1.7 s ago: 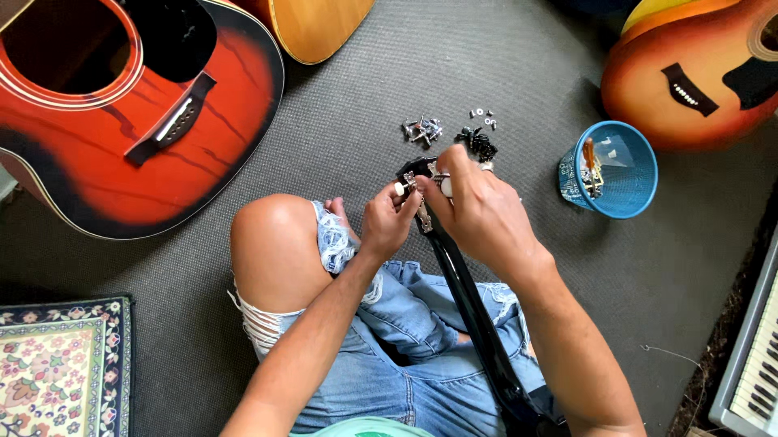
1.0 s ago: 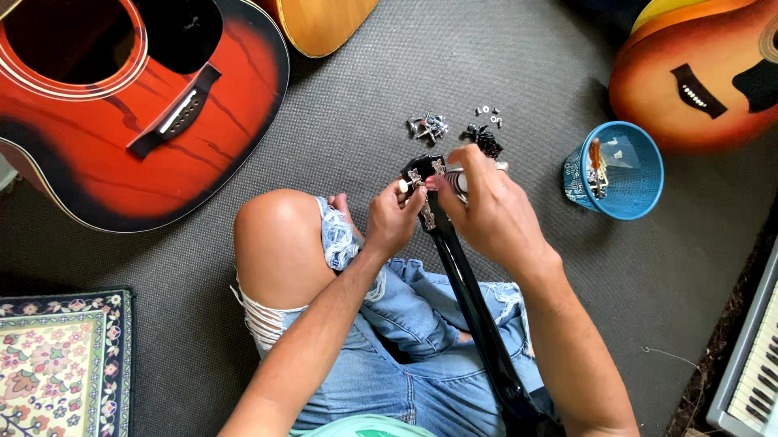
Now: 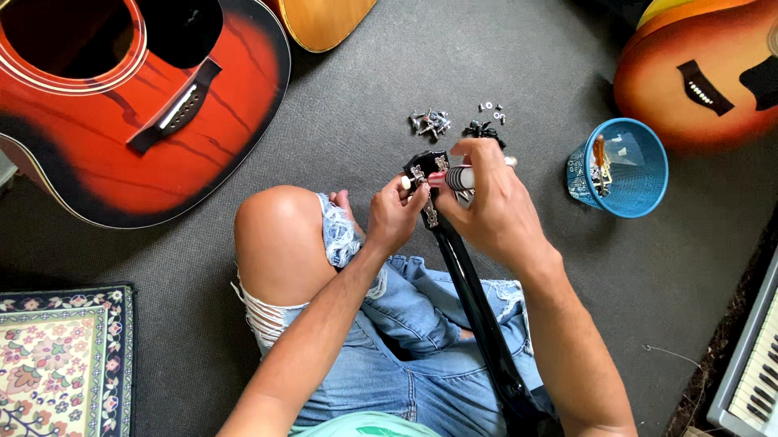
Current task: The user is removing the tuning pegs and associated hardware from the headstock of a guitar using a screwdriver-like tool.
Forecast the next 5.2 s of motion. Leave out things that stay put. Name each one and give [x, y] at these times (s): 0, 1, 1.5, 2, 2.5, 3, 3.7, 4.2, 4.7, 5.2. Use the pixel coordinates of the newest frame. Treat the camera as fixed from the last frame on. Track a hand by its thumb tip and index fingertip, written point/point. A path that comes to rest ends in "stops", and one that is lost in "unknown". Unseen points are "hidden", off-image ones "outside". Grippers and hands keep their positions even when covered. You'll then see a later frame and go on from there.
stars-and-stripes screwdriver with white cap: [453, 178] [455, 181] [458, 176] [460, 178] [495, 167] [453, 195] stops
left hand: [426, 183]/[421, 196] [431, 181]/[424, 198] [430, 180]/[423, 198] [432, 179]/[426, 196] [434, 182]/[426, 193] [442, 199]/[433, 197] [446, 198]/[439, 184] stops
right hand: [439, 186]/[455, 152] [438, 196]/[456, 160] [443, 178]/[459, 162] [448, 190]/[463, 158] [490, 159]/[499, 150] [430, 190]/[440, 180] [427, 186]/[438, 180] stops

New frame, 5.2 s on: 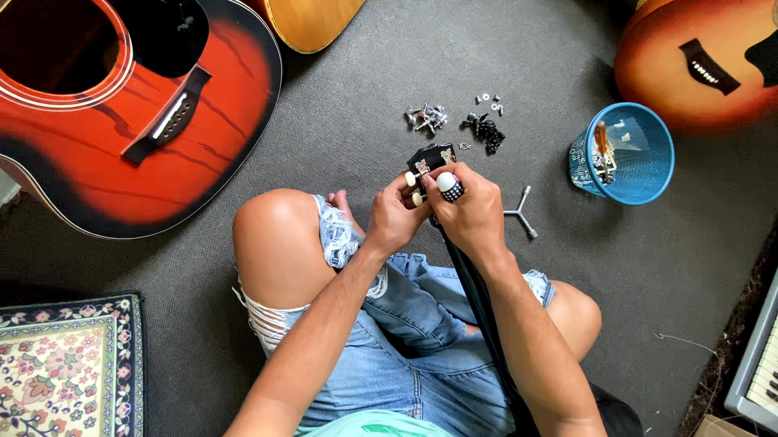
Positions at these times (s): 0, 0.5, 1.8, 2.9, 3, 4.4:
black guitar: [485, 318] [488, 318] [503, 328] [484, 315] [483, 314] [501, 323]
stars-and-stripes screwdriver with white cap: [449, 186] [454, 185] [505, 185] [445, 184] [444, 184] [521, 172]
left hand: [440, 197]/[433, 181] [442, 198]/[431, 181] [431, 200]/[416, 184] [434, 190]/[429, 184] [431, 191]/[427, 185] [436, 198]/[423, 185]
right hand: [427, 180]/[432, 177] [435, 179]/[435, 174] [492, 188]/[495, 192] [423, 183]/[431, 174] [423, 182]/[430, 175] [502, 176]/[506, 173]

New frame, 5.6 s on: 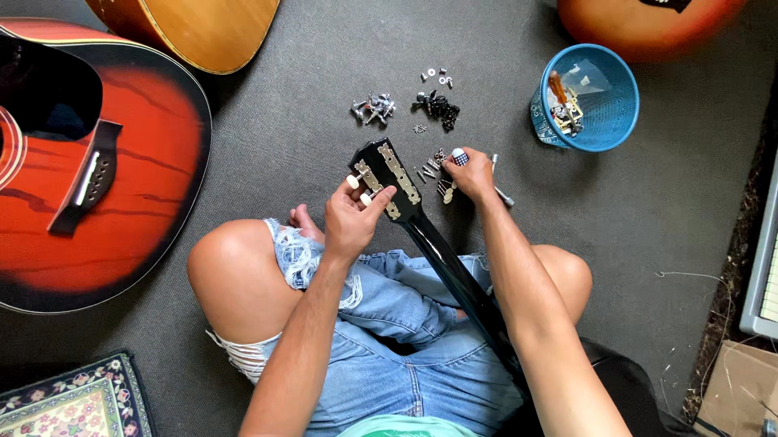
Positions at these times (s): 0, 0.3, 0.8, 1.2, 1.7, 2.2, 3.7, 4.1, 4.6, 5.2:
black guitar: [479, 306] [479, 306] [472, 304] [466, 307] [459, 306] [458, 306] [482, 311] [483, 312] [481, 309] [474, 309]
stars-and-stripes screwdriver with white cap: [459, 158] [460, 157] [460, 151] [419, 167] [395, 180] [367, 168] [443, 174] [445, 171] [440, 174] [459, 247]
left hand: [391, 193]/[375, 178] [395, 193]/[378, 179] [393, 190]/[378, 180] [395, 191]/[378, 174] [384, 191]/[333, 153] [385, 197]/[316, 150] [389, 191]/[327, 147] [389, 192]/[328, 147] [388, 191]/[329, 148] [388, 190]/[335, 148]
right hand: [442, 165]/[447, 162] [439, 165]/[444, 161] [443, 153]/[450, 153] [387, 173]/[391, 161] [368, 185]/[369, 174] [345, 171]/[341, 155] [430, 180]/[438, 171] [432, 179]/[439, 171] [428, 181]/[437, 171] [442, 256]/[439, 224]

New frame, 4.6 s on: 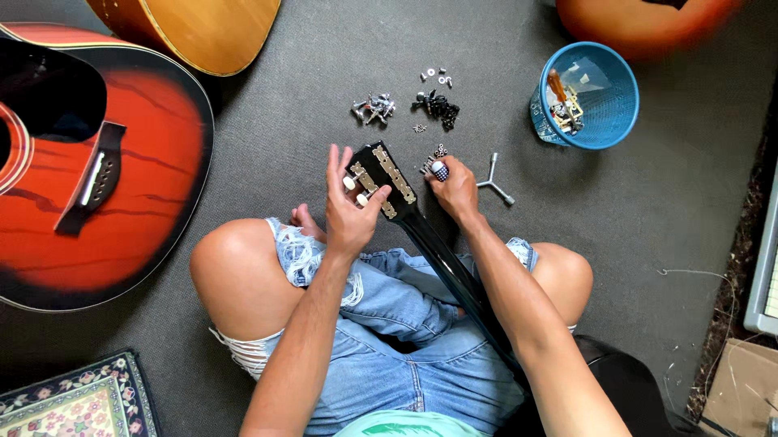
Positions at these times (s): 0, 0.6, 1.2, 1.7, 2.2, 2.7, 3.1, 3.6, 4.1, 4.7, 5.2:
stars-and-stripes screwdriver with white cap: [439, 171] [457, 242] [455, 262] [450, 261] [450, 261] [450, 259] [449, 260] [450, 260] [453, 252] [443, 188] [469, 155]
tuning peg with white button: [363, 199] [363, 199] [370, 196] [371, 193] [374, 189] [375, 189] [375, 190] [383, 192] [403, 197] [405, 196] [451, 156]
left hand: [386, 187]/[327, 145] [386, 186]/[334, 145] [363, 192]/[359, 188] [373, 189]/[382, 203] [374, 188]/[383, 202] [375, 185]/[383, 203] [372, 187]/[383, 208] [378, 189]/[387, 211] [403, 201]/[398, 200] [409, 203]/[405, 198] [404, 199]/[402, 196]
right hand: [428, 179]/[437, 169] [441, 251]/[437, 219] [445, 268]/[440, 232] [445, 270]/[438, 232] [446, 271]/[438, 232] [446, 269]/[438, 229] [447, 270]/[439, 230] [445, 267]/[439, 230] [444, 261]/[439, 231] [416, 195]/[416, 186] [452, 167]/[454, 160]

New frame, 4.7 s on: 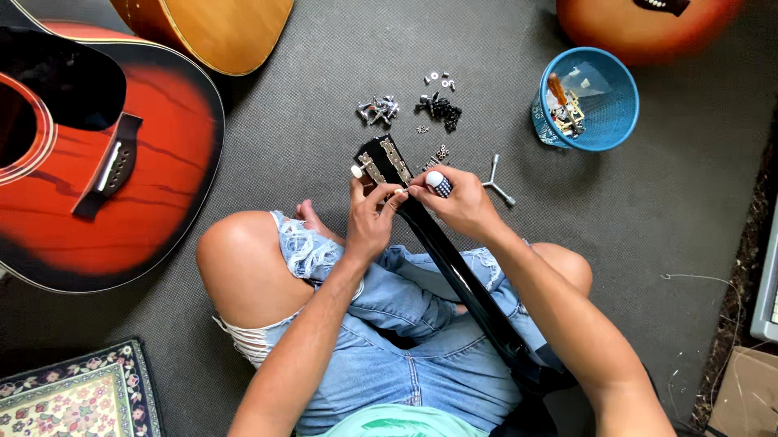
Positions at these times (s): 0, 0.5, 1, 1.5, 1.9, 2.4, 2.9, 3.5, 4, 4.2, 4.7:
stars-and-stripes screwdriver with white cap: [439, 183] [466, 154] [453, 169] [444, 181] [453, 187] [444, 245] [441, 249] [435, 250] stops
tuning peg with white button: [401, 191] [448, 155] [441, 177] [439, 197] stops
left hand: [405, 197]/[402, 193] [401, 193]/[399, 191] [403, 193]/[401, 189] [404, 193]/[403, 190] [403, 191]/[401, 188] [402, 193]/[403, 186] [348, 169]/[358, 181] [354, 170]/[363, 181] [355, 170]/[363, 182] [352, 172]/[362, 182] [350, 172]/[359, 188]
right hand: [412, 190]/[412, 181] [449, 165]/[452, 159] [446, 180]/[449, 176] [441, 193]/[444, 188] [441, 199]/[445, 191] [433, 253]/[427, 219] [433, 254]/[426, 224] [432, 258]/[423, 227] stops

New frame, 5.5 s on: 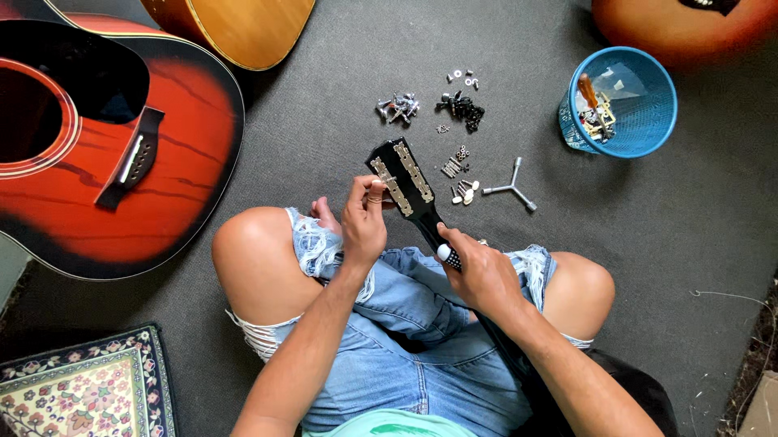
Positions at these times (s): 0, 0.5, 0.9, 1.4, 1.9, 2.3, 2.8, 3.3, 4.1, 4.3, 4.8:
tuning peg with white button: [382, 182] [391, 183] [388, 181] [383, 176] [355, 167] [352, 173] [433, 198] [459, 193] stops
left hand: [374, 181]/[383, 188] [385, 186]/[390, 188] [383, 184]/[387, 187] [376, 180]/[384, 185] [348, 171]/[355, 169] [347, 177]/[349, 172] [431, 193]/[434, 193] [460, 197]/[456, 194] [350, 133]/[364, 129] [379, 144]/[374, 125] [368, 153]/[375, 138]

